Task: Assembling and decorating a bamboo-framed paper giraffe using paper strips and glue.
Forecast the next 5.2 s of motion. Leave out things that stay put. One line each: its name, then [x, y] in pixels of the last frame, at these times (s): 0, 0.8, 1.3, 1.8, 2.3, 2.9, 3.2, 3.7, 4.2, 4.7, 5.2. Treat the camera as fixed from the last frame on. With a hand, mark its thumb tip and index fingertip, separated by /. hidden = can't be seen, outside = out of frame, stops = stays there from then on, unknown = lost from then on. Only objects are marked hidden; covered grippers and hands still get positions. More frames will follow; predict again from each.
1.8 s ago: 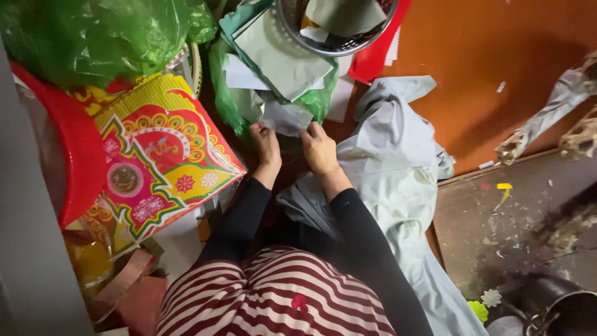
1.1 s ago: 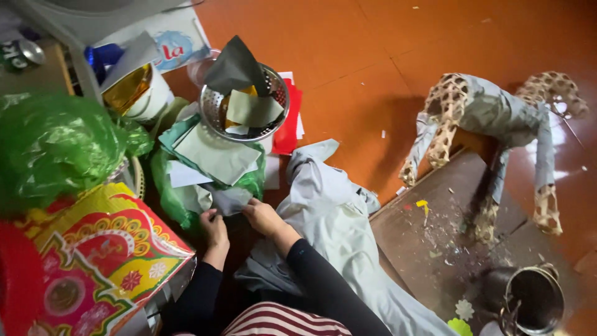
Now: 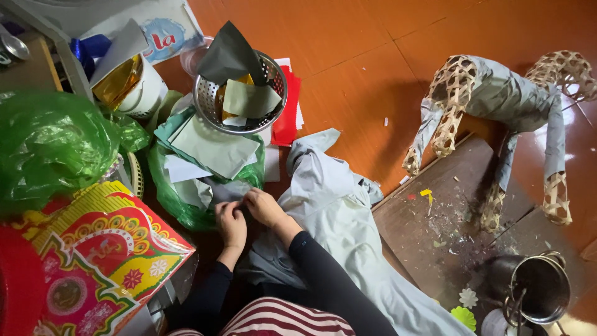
grey paper sheet: [228, 192] [228, 188] [226, 191] [226, 172] [233, 170] [271, 168] [254, 170] [292, 213] [332, 235] [413, 238] [391, 207]
glue brush: hidden hidden hidden hidden hidden [506, 293] [506, 293] [506, 293] [506, 293] [506, 293] [503, 269]
left hand: [236, 210]/[238, 203] [248, 206]/[246, 211] [242, 205]/[243, 206] [241, 186]/[241, 191] [252, 173]/[244, 161] [242, 176]/[239, 172] [249, 158]/[248, 152] [257, 154]/[249, 144] [349, 208]/[364, 176] [380, 223]/[386, 219] [366, 203]/[369, 198]
right hand: [246, 202]/[247, 200] [242, 199]/[243, 196] [242, 200]/[243, 195] [244, 183]/[244, 180] [255, 191]/[254, 187] [324, 159]/[324, 160] [306, 180]/[306, 181] [337, 191]/[337, 193] [391, 218]/[391, 217] [455, 254]/[467, 243] [482, 295]/[490, 293]

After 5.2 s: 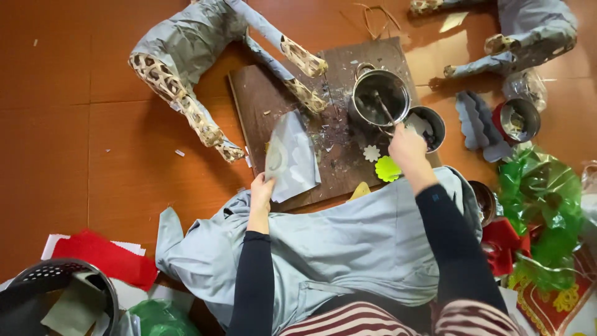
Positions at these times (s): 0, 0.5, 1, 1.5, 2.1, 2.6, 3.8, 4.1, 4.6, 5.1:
grey paper sheet: [292, 157] [285, 158] [284, 158] [285, 155] [290, 156] [288, 153] [271, 130] [291, 169] [274, 203] [250, 184]
paper-covered bamboo giraffe frame: [194, 39] [194, 39] [194, 39] [194, 39] [194, 39] [194, 39] [194, 39] [141, 59] [149, 93] [134, 94]
glue brush: [385, 110] [360, 134] [322, 163] [307, 144] [292, 210] [283, 152] [372, 135] stops
left hand: [275, 177]/[274, 171] [277, 181]/[276, 173] [278, 185]/[278, 174] [278, 183]/[280, 177] [279, 183]/[282, 183] [281, 185]/[282, 181] [223, 158]/[226, 149] [208, 118]/[204, 114] [262, 181]/[248, 165] [190, 173]/[177, 162]
right hand: [397, 137]/[400, 129] [363, 155]/[355, 152] [348, 195]/[345, 183] [330, 174]/[327, 156] [327, 239]/[318, 219] [309, 171]/[308, 159] [293, 151]/[285, 144] [308, 196]/[293, 192] [270, 179]/[270, 180] [195, 141]/[204, 141]

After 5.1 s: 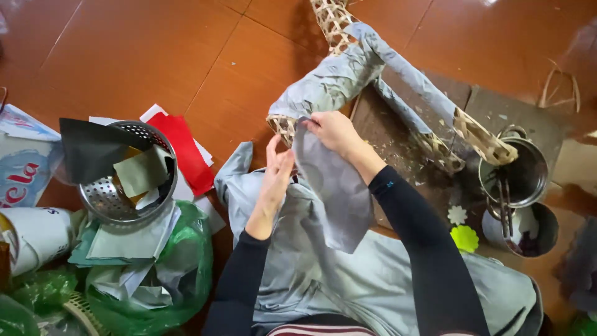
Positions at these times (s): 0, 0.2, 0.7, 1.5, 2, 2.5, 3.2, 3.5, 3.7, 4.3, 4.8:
grey paper sheet: [334, 187] [325, 188] [321, 185] [296, 165] [301, 144] [318, 167] [315, 163] [307, 151] [307, 149] [314, 162] [294, 156]
paper-covered bamboo giraffe frame: [331, 84] [324, 86] [316, 82] [316, 90] [324, 101] [328, 98] [326, 84] [327, 81] [328, 88] [318, 87] [308, 92]
left hand: [290, 154]/[280, 137] [297, 159]/[284, 127] [305, 145]/[301, 117] [322, 153]/[301, 141] [324, 145]/[283, 134] [323, 154]/[312, 141] [319, 147]/[310, 139] [297, 138]/[324, 148] [313, 142]/[311, 142] [303, 144]/[291, 142] [291, 172]/[293, 167]
right hand: [304, 125]/[311, 127] [303, 123]/[313, 126] [314, 143]/[314, 141] [306, 137]/[315, 128] [315, 201]/[330, 165] [344, 197]/[346, 173] [324, 149]/[321, 150] [315, 172]/[313, 150] [316, 184]/[313, 161] [409, 197]/[409, 186] [321, 177]/[318, 162]

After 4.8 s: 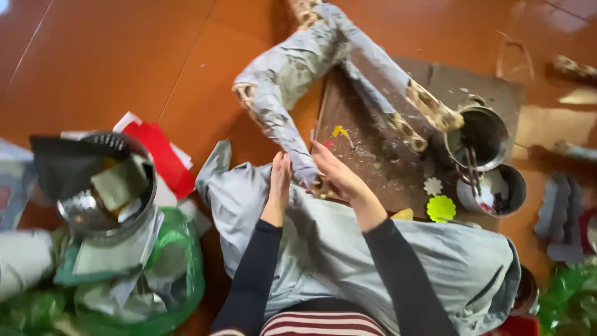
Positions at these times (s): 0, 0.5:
grey paper sheet: [287, 138] [340, 81]
paper-covered bamboo giraffe frame: [298, 63] [347, 12]
right hand: [315, 156]/[311, 142] [344, 133]/[329, 93]

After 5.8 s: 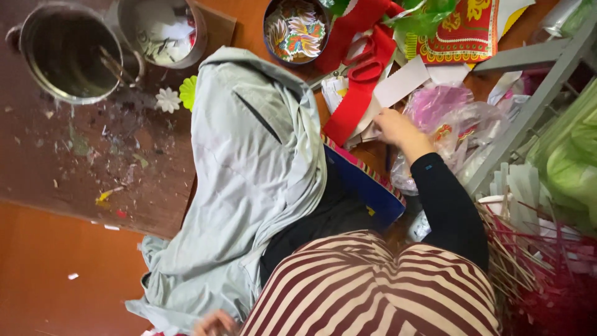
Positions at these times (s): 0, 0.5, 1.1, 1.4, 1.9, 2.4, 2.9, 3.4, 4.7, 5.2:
long white-backed paper strip: [401, 82] [401, 82] [401, 82] hidden hidden hidden [250, 197] [219, 244] [195, 311] outside
left hand: [217, 312]/[224, 314] [217, 241]/[222, 232] [244, 260]/[244, 251] [269, 255]/[270, 242] [275, 229]/[275, 215] [272, 234]/[271, 218] [212, 258]/[199, 247] [172, 325]/[149, 332] [183, 326]/[170, 330] outside
right hand: [379, 134]/[379, 128] [366, 133]/[362, 118] [357, 126]/[351, 119] [355, 128]/[350, 124] unknown

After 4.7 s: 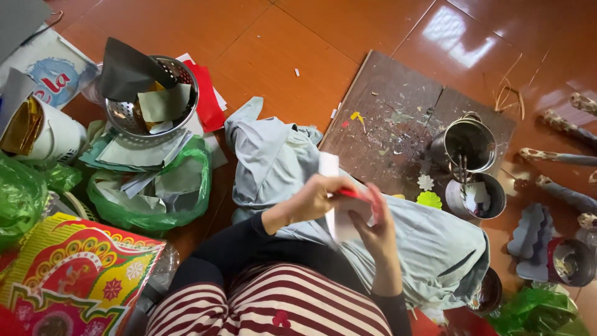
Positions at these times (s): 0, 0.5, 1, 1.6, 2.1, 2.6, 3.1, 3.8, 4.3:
paper-covered bamboo giraffe frame: [576, 135] [576, 135] [576, 135] [576, 135] outside outside [458, 15] [550, 3] [460, 64]
long white-backed paper strip: [340, 201] [337, 167] [380, 255] [392, 234] stops
left hand: [347, 198]/[353, 191] [233, 89]/[233, 72] [348, 200]/[348, 192] [285, 134]/[281, 130] [280, 138]/[274, 138] [296, 133]/[293, 132] [339, 116]/[355, 113] [371, 83]/[373, 47] [344, 80]/[342, 54]

